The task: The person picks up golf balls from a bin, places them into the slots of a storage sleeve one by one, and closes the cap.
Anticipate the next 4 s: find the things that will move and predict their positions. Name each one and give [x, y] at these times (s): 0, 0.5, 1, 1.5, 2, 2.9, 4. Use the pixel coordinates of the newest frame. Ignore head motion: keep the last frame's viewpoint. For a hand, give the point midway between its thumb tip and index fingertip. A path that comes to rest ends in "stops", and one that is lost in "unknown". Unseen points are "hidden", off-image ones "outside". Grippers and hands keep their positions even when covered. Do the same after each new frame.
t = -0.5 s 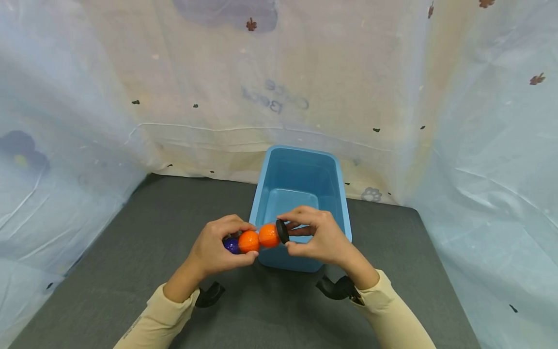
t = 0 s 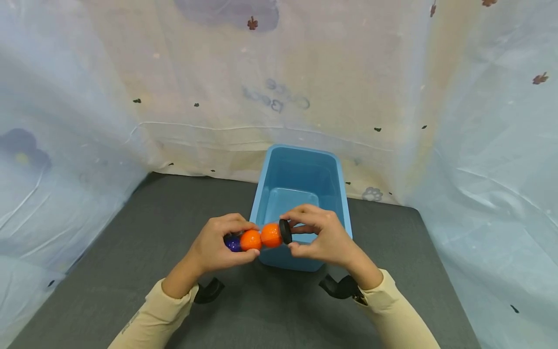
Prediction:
black-capped sleeve of orange and blue golf balls: [255, 239] [256, 241] [257, 246] [258, 247] [256, 248] [262, 245] [220, 208]
left hand: [254, 245] [255, 245] [258, 251] [259, 253] [258, 255] [262, 246] [218, 205]
right hand: [282, 234] [284, 237] [283, 242] [283, 245] [282, 247] [291, 237] [319, 229]

